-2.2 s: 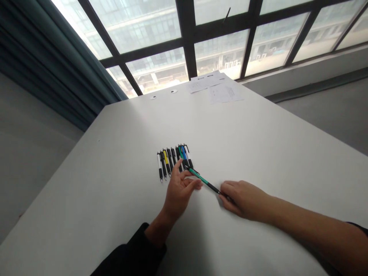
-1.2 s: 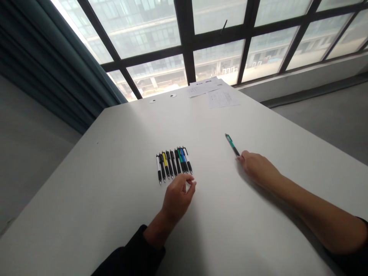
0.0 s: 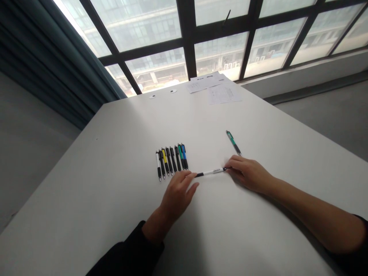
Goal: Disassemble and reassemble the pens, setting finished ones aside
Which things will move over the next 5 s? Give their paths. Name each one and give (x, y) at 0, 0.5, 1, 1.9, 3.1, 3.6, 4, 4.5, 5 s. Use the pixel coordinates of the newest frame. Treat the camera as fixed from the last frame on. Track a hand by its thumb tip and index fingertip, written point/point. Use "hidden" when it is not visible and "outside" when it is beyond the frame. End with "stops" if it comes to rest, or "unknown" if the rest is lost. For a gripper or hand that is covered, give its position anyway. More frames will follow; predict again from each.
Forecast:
white pen with black grip: (209, 172) (205, 177) (202, 183) (201, 182) (201, 188) (201, 189) (202, 189) (198, 190) (194, 228)
left hand: (196, 182)/(199, 176) (185, 185)/(190, 181) (183, 187)/(183, 186) (181, 186)/(183, 197) (179, 186)/(179, 206) (180, 187)/(180, 211) (182, 187)/(181, 209) (183, 183)/(185, 186) (212, 218)/(210, 216)
right hand: (228, 169)/(226, 172) (225, 172)/(223, 174) (222, 177)/(223, 177) (223, 175)/(229, 184) (224, 181)/(230, 193) (223, 181)/(231, 196) (223, 181)/(231, 196) (221, 200)/(231, 205) (213, 203)/(224, 218)

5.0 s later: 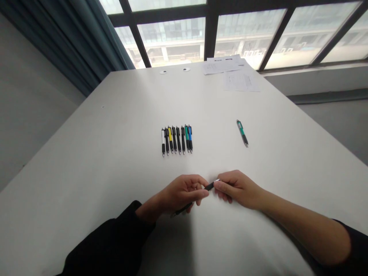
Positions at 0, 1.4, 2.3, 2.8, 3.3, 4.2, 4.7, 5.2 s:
silver cone pen tip: hidden (214, 184) (214, 185) (215, 184) (216, 184) (220, 180) (219, 175) (219, 172)
left hand: (211, 195)/(207, 194) (208, 199)/(213, 186) (209, 199)/(208, 187) stops
right hand: (214, 183)/(221, 198) (214, 187)/(216, 185) (214, 188)/(214, 186) (214, 188)/(213, 187) (213, 190)/(214, 188) (218, 183)/(216, 181) (220, 176)/(218, 176) (220, 186)/(214, 184)

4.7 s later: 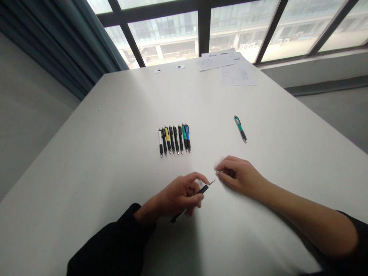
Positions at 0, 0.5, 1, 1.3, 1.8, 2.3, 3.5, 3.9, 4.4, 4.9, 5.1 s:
white pen with black grip: (190, 203) (191, 203) (190, 203) (190, 203) (191, 203) (190, 203) (191, 197) (179, 182) (179, 185) stops
thin ink refill: (212, 182) (212, 183) (213, 182) (213, 182) (213, 182) (221, 167) (213, 162) (214, 166) stops
small metal spring: hidden hidden (225, 166) (222, 173) stops
left hand: (206, 198)/(208, 186) (206, 199)/(208, 187) (204, 199)/(207, 187) (205, 199)/(207, 187) (206, 199)/(208, 187) (206, 198)/(208, 186) (203, 188)/(203, 178) (183, 167)/(183, 160) (184, 168)/(184, 164) (179, 161)/(177, 166) (180, 161)/(177, 166)
right hand: (219, 174)/(217, 174) (219, 185)/(213, 183) (228, 164)/(227, 170) (226, 169)/(223, 171) (223, 181)/(219, 180) (229, 152)/(232, 158) (227, 162)/(225, 164) (227, 163)/(224, 165) (227, 162)/(225, 164) (227, 158)/(228, 162) (228, 159)/(228, 162)

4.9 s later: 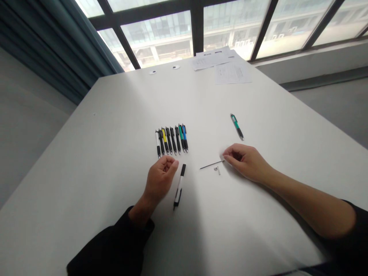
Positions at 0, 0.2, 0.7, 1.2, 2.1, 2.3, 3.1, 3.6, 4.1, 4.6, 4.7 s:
white pen with black grip: (179, 186) (179, 186) (179, 186) (180, 186) (180, 190) (182, 190) (194, 203) (193, 204) (192, 200) (198, 200) (199, 201)
thin ink refill: (212, 164) (212, 164) (212, 164) (211, 165) (215, 160) (214, 163) (214, 185) (212, 189) (210, 181) (204, 172) (203, 172)
left hand: (177, 162)/(175, 167) (178, 161)/(175, 167) (179, 163)/(176, 168) (185, 171)/(182, 166) (191, 174)/(193, 175) (193, 175)/(196, 177) (212, 195)/(208, 197) (210, 192)/(205, 203) (205, 185)/(204, 200) (204, 189)/(209, 186) (204, 190)/(209, 185)
right hand: (225, 157)/(225, 160) (225, 157)/(226, 160) (226, 156)/(226, 160) (223, 164)/(222, 164) (225, 157)/(223, 159) (224, 159)/(222, 161) (215, 188)/(213, 181) (214, 188)/(214, 192) (214, 188)/(209, 176) (220, 176)/(217, 167) (221, 174)/(218, 167)

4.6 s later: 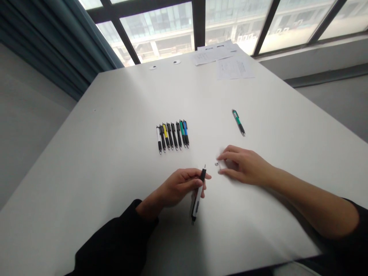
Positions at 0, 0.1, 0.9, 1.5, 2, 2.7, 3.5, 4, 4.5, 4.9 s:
white pen with black grip: (199, 194) (200, 195) (200, 197) (199, 201) stops
silver cone pen tip: (216, 164) (216, 164) (216, 164) (216, 164) (216, 164) (216, 164) (216, 164) (216, 164) (218, 169) (218, 174)
small metal spring: (220, 167) (220, 167) (221, 164) (220, 168) (220, 169) (219, 171) (215, 178) hidden hidden hidden
left hand: (204, 183)/(209, 181) (205, 184)/(209, 179) (206, 184)/(207, 169) (209, 193)/(212, 178) (209, 196)/(212, 182) (209, 196)/(211, 183) (208, 196)/(213, 182) (209, 195)/(212, 180) stops
right hand: (221, 171)/(218, 162) (221, 169)/(218, 162) (226, 165)/(223, 163) (221, 170)/(223, 168) (220, 172)/(221, 169) (219, 171)/(220, 169) (217, 179)/(216, 178) (220, 171)/(217, 165) (218, 172)/(217, 171) (219, 178)/(217, 175)

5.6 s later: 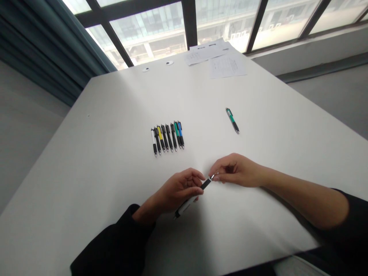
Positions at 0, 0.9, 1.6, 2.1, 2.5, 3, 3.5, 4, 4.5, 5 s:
white pen with black grip: (193, 198) (194, 197) (195, 196) (194, 195) (194, 197) (194, 171) (203, 181) (203, 182) (203, 181) (198, 173)
silver cone pen tip: (213, 177) (213, 180) (213, 181) (213, 181) (212, 188) (212, 199) (211, 211) (209, 212) (210, 209) hidden
left hand: (205, 192)/(204, 182) (207, 193)/(201, 187) (207, 193)/(202, 187) (207, 195)/(201, 187) (207, 195)/(202, 186) (183, 160)/(176, 152) (203, 175)/(197, 153) (204, 175)/(201, 153) (204, 175)/(198, 151) (200, 167)/(188, 150)
right hand: (214, 181)/(210, 179) (212, 187)/(212, 182) (211, 180)/(218, 186) (212, 180)/(219, 186) (211, 182)/(217, 187) (210, 190)/(215, 191) (203, 186)/(211, 195) (202, 186)/(210, 194) (202, 185)/(212, 194) (209, 198)/(218, 200)

